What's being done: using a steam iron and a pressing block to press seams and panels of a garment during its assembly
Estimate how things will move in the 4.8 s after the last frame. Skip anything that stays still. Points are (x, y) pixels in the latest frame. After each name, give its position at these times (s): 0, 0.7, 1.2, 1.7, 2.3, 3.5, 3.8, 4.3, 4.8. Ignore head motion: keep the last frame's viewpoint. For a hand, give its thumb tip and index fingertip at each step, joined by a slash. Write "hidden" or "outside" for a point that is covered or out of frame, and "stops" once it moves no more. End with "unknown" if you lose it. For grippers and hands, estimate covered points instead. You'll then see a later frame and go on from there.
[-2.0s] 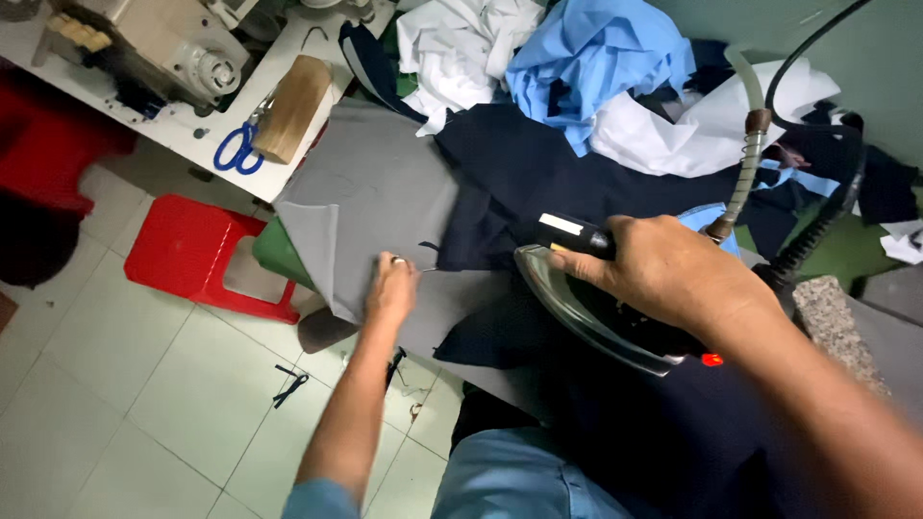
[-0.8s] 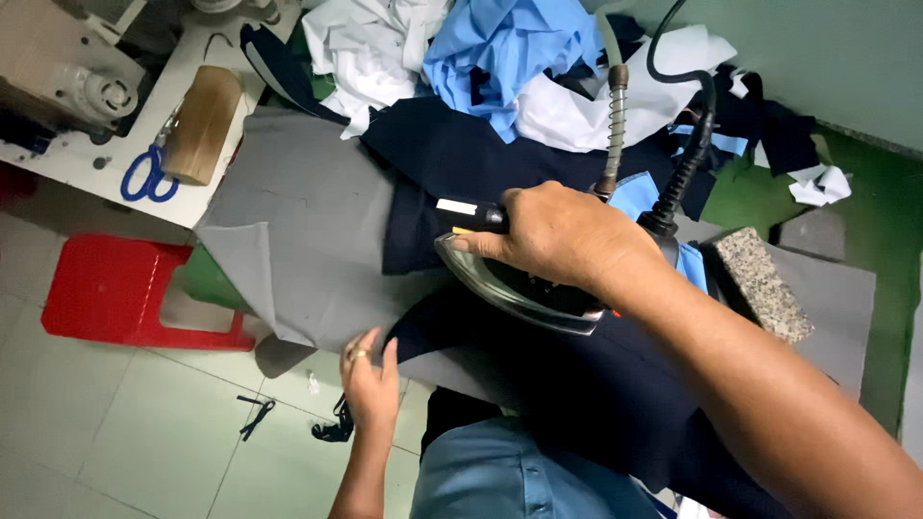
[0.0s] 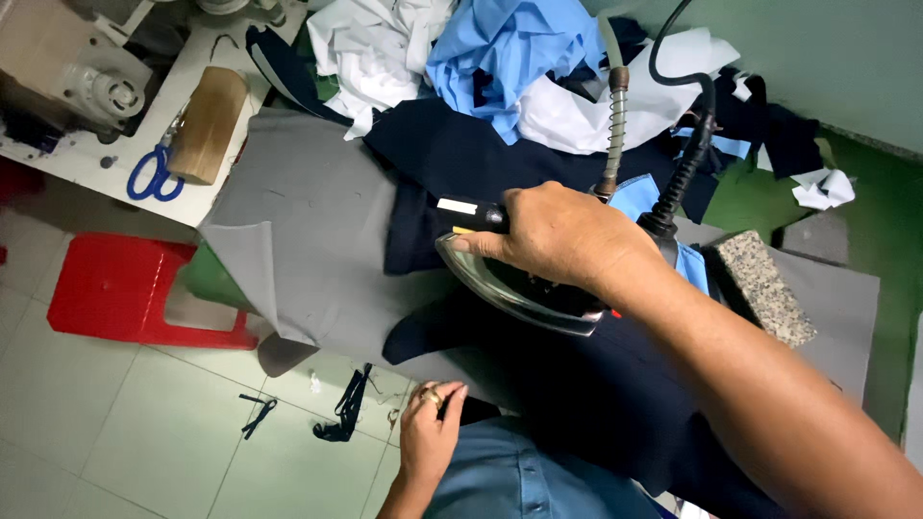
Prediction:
steam iron: (542, 272) (593, 296) (728, 394) (744, 440) (534, 276) (783, 456) (902, 403) (869, 230) (859, 222)
left hand: (461, 391)/(459, 383) (505, 404)/(496, 398) (573, 398)/(578, 373) (586, 454)/(591, 428) (490, 429)/(477, 427) (524, 431)/(509, 434) (524, 436)/(515, 438) (486, 456)/(486, 457) (567, 351)/(562, 289)
right hand: (450, 240)/(528, 244) (511, 273)/(576, 273) (699, 347)/(744, 378) (711, 448)/(755, 459) (450, 243)/(512, 256) (780, 452)/(808, 453) (873, 362)/(890, 370) (860, 174)/(879, 211) (879, 190)/outside

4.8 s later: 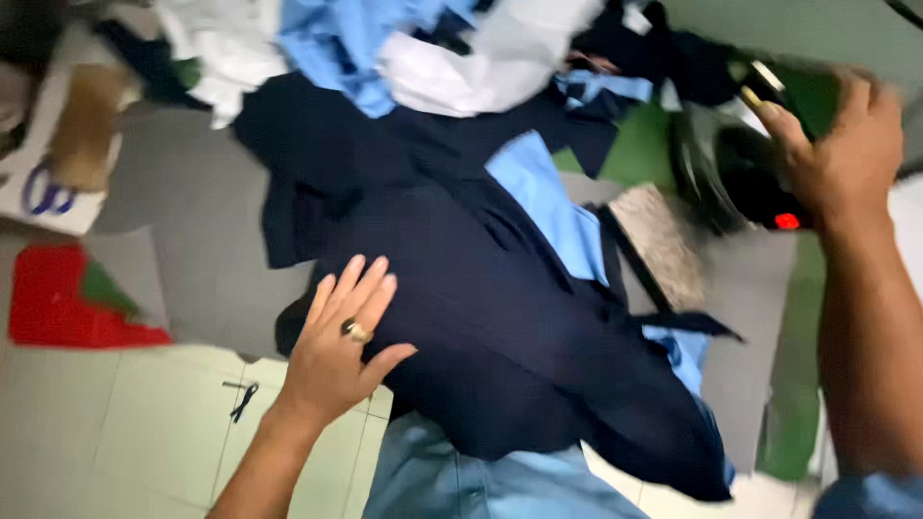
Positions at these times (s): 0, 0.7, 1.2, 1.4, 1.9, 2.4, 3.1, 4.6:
steam iron: (743, 166) (738, 164) (738, 164) (738, 164) (753, 160) (675, 226) (512, 364) (353, 301)
navy garment with light blue panels: (483, 310) (498, 323) (522, 332) (507, 325) (521, 318) (505, 297) (478, 266) (478, 266)
left hand: (402, 347)/(386, 285) (456, 368)/(473, 288) (503, 412)/(520, 330) (434, 357)/(424, 273) (455, 356)/(452, 312) (471, 382)/(456, 338) (409, 355)/(392, 298) (492, 475)/(509, 458)
right hand: (765, 126)/(825, 110) (719, 447)/(716, 453) unknown

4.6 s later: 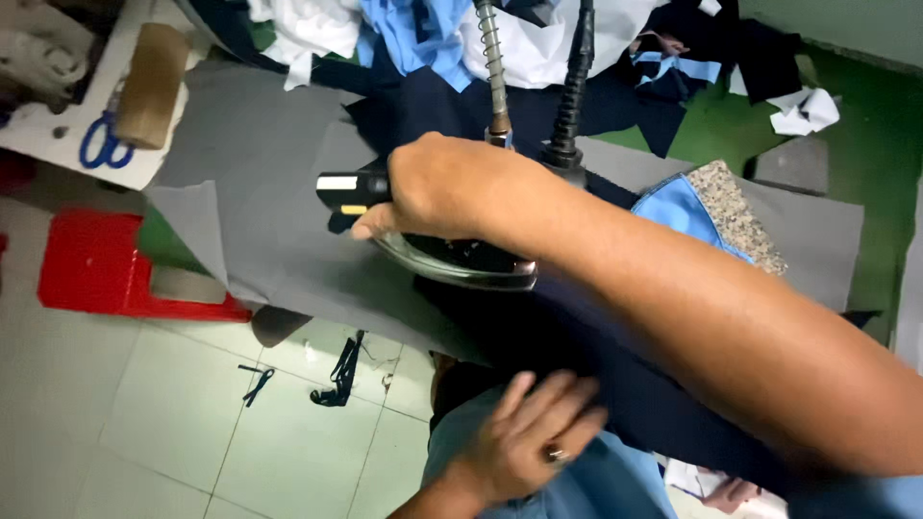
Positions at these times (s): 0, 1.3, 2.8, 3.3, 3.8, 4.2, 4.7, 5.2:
steam iron: (454, 231) (620, 366) (683, 342) (622, 339) (527, 256) (490, 233) (493, 234) (523, 256)
navy garment with light blue panels: (606, 317) (634, 235) (667, 130) stops
left hand: (570, 427)/(589, 409) (562, 191)/(565, 193) (492, 261)/(510, 166) (494, 158)/(520, 132) (419, 324)/(409, 299) (449, 327)/(451, 303) (436, 338)/(435, 325) (430, 335)/(429, 317)
right hand: (349, 236)/(428, 214) (574, 388)/(642, 407) (665, 294)/(720, 337) (571, 351)/(639, 364) (444, 250)/(520, 253) (387, 223)/(462, 222) (386, 225)/(457, 221) (420, 264)/(492, 245)

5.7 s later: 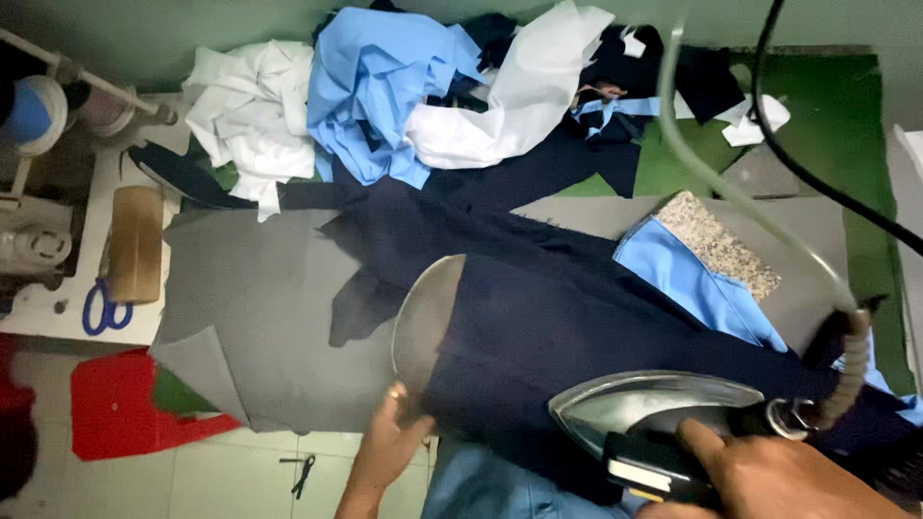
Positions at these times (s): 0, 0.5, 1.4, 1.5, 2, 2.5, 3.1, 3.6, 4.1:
steam iron: (671, 432) (656, 405) (617, 397) (655, 405) (845, 205) (781, 142) stops
speckled granite pressing block: (717, 244) (717, 244) (717, 244) (717, 244) (717, 244) (717, 244) (693, 221) (693, 372) (450, 340)
left hand: (431, 413)/(432, 390) (410, 395)/(389, 370) (413, 418)/(395, 386) (417, 422)/(396, 387) (391, 431)/(392, 426) (390, 470)/(364, 454) (408, 413)/(391, 379) (452, 382)/(412, 336) (377, 403)/(355, 367)
right hand: outside/(678, 474) (622, 484)/(649, 419) (561, 457)/(618, 411) (608, 472)/(655, 421) (824, 170)/(867, 200) (761, 80)/(797, 123) (680, 255)/(713, 201) (701, 408)/(715, 312) (441, 378)/(422, 305)

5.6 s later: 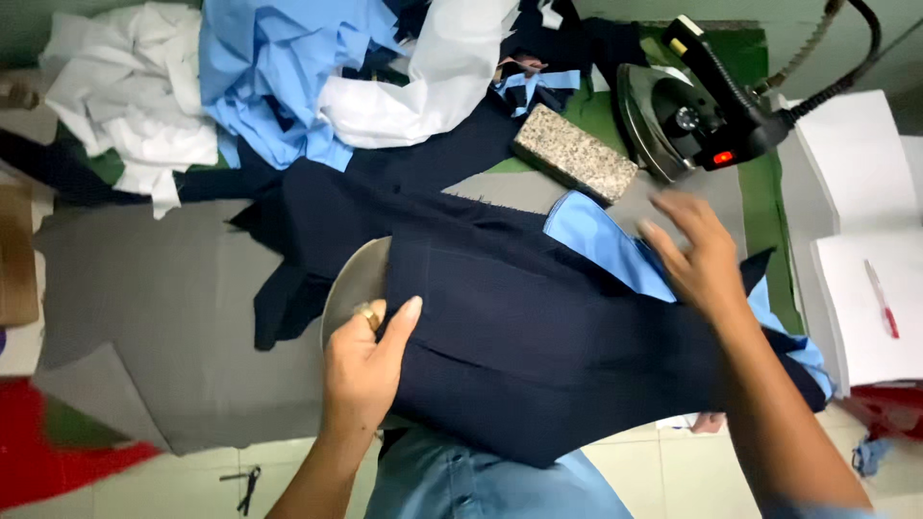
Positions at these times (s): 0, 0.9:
navy garment with light blue panels: (526, 324) (463, 319)
left hand: (408, 310)/(377, 343) (237, 260)/(231, 296)
right hand: (633, 235)/(641, 198) (635, 323)/(636, 287)

